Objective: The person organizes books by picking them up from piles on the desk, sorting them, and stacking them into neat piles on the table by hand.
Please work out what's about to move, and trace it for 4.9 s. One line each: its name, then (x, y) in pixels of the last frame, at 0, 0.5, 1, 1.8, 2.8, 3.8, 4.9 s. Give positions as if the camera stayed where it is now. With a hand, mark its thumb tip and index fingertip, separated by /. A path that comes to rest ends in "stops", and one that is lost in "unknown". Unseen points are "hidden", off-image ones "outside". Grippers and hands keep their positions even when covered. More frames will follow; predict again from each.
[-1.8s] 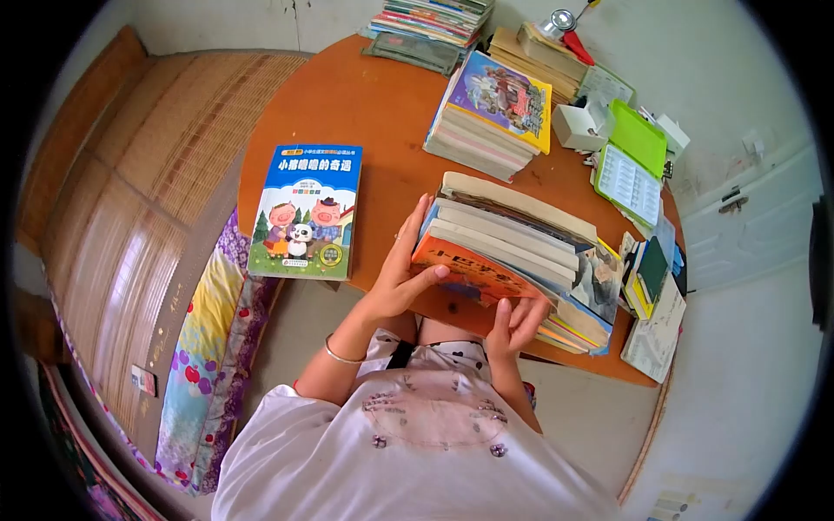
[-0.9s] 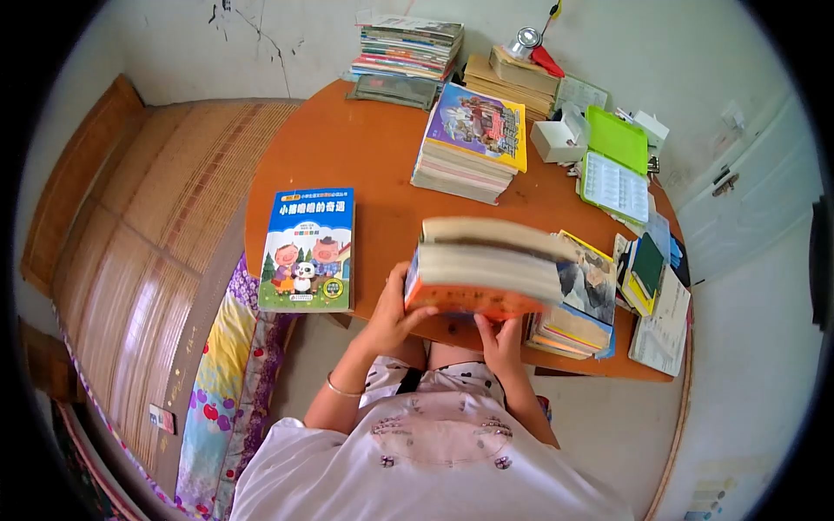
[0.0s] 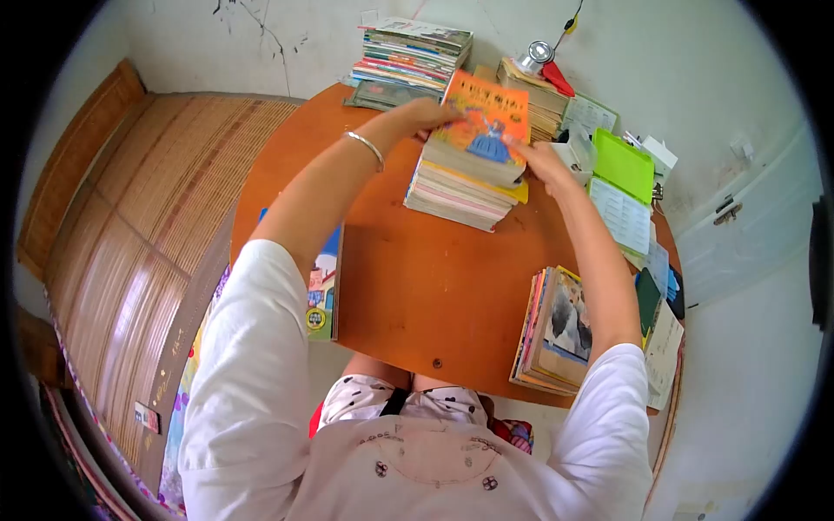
stack of books with orange cover: (482, 126) (479, 133) (479, 133) (472, 152) stops
stack of books with blue cartoon pig cover: (323, 274) (323, 274) (323, 274) (294, 279) (367, 299) (429, 277) (496, 66)
left hand: (474, 109)/(455, 124) (467, 116)/(457, 137) (464, 117)/(463, 132) (259, 281)/(271, 292) (351, 349)/(333, 303) (385, 325)/(366, 275) (480, 87)/(465, 101)
right hand: (505, 133)/(508, 143) (506, 138)/(515, 150) (527, 146)/(500, 158) (316, 287)/(325, 288) (418, 310)/(403, 304) (437, 323)/(434, 287) (556, 87)/(547, 93)

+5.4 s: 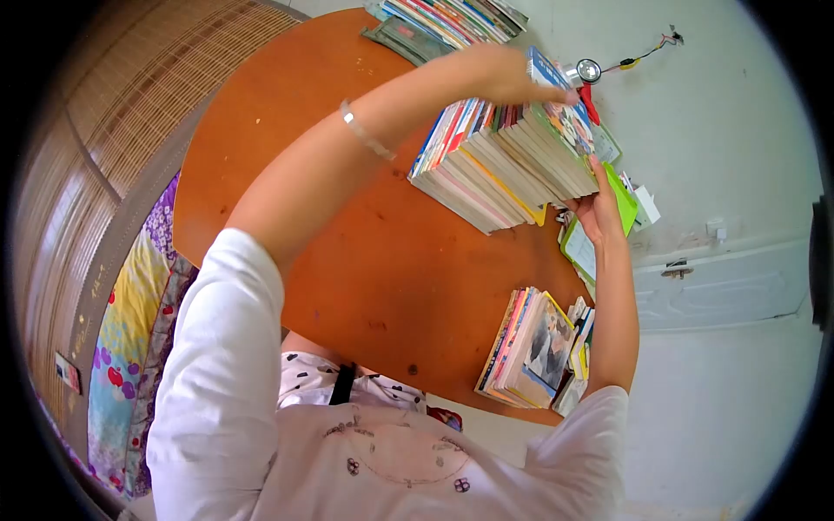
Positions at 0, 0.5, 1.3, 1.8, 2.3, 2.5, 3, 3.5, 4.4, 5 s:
stack of books with blue cartoon pig cover: (550, 133) (541, 122) (547, 124) (546, 114) (573, 151) stops
stack of books with gray painting cover: (530, 348) (530, 348) (530, 348) (530, 348) (530, 348) (533, 356) (531, 363) (532, 352) (646, 165) (587, 107)
left hand: (562, 129)/(512, 93) (510, 144)/(500, 92) (511, 142)/(498, 95) (508, 141)/(504, 92) (566, 269)/(567, 185) (529, 332)/(510, 310) (541, 348)/(525, 340) (512, 394)/(536, 309) (656, 193)/(609, 146) (610, 91)/(570, 84)
right hand: (597, 154)/(575, 158) (597, 155)/(580, 160) (602, 161)/(590, 162) (550, 115)/(556, 93) (585, 375)/(570, 379) (567, 369)/(539, 376) (542, 378)/(528, 372) (502, 382)/(518, 356) (661, 240)/(630, 198) (629, 126)/(593, 125)

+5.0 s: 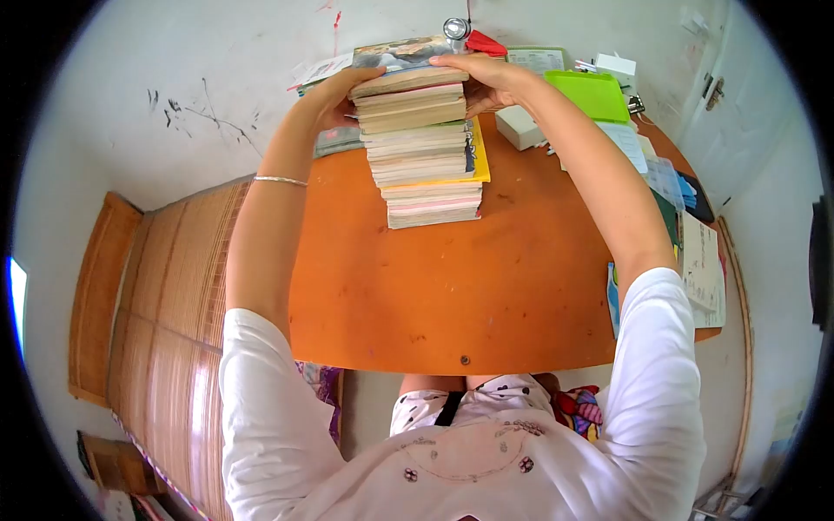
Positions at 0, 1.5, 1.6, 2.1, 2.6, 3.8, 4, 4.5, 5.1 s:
stack of small notebooks with dark green cover: (667, 221) (667, 221) (667, 221) (645, 226) (610, 222) (510, 251) stops
thick white paperback book: (701, 263) (701, 263) (701, 263) (701, 263) (701, 263) (692, 260) (700, 240) (429, 16) (416, 52)
left hand: (387, 67)/(383, 87) (372, 178)/(389, 179) (375, 192)/(391, 189) (442, 289)/(452, 282) (453, 303)/(460, 290) (523, 302)/(514, 239) (523, 304)/(507, 240) (440, 292)/(405, 264) (442, 310)/(423, 285)
right hand: (431, 61)/(439, 82) (499, 161)/(485, 169) (527, 204)/(521, 195) (651, 213)/(656, 234) (608, 218)/(625, 211) (703, 268)/(705, 271) (718, 238)/(715, 236) (471, 4)/(466, 15) (433, 37)/(445, 51)

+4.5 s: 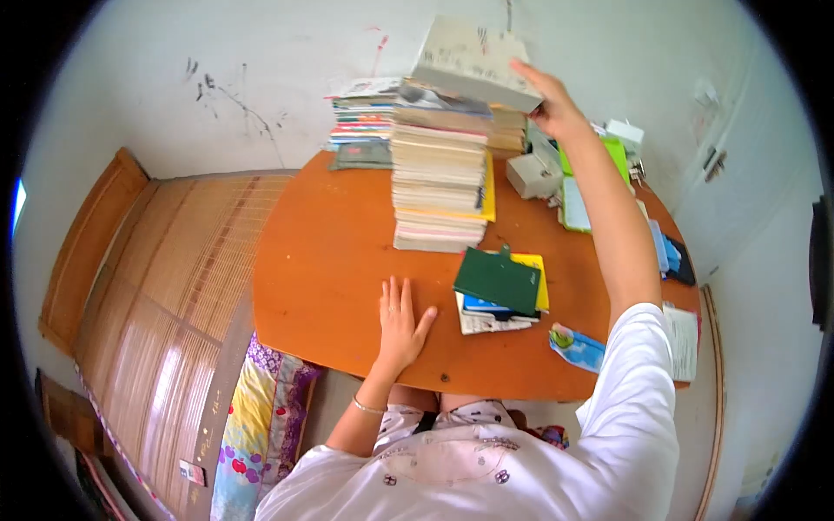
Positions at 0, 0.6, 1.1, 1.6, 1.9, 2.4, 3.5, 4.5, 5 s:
thick white paperback book: (474, 65) (453, 94) (461, 90) (471, 86) (473, 84) (481, 90) (367, 321) (380, 325) (386, 322)
left hand: (433, 311)/(405, 281) (433, 326)/(418, 302) (428, 330)/(414, 306) (425, 337)/(415, 309) (424, 337)/(414, 310) (424, 336)/(414, 312) (350, 341)/(373, 321) (352, 335)/(380, 322) (358, 325)/(374, 311)
right hand: (512, 63)/(505, 71) (472, 84)/(479, 98) (481, 82)/(486, 95) (489, 84)/(497, 96) (490, 83)/(495, 93) (509, 85)/(500, 91) (404, 142)/(404, 101) (407, 131)/(406, 100) (451, 76)/(460, 73)

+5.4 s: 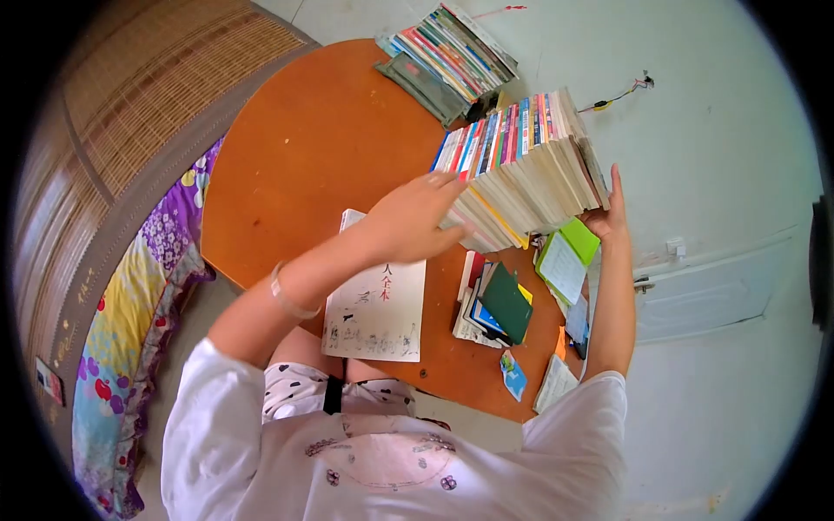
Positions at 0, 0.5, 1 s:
stack of books with gray painting cover: (573, 154) (575, 158) (599, 169)
left hand: (469, 228)/(463, 180) (570, 150)/(522, 132) (600, 175)/(566, 144)
right hand: (617, 166)/(578, 169) (601, 170)/(574, 163) (614, 201)/(597, 183)

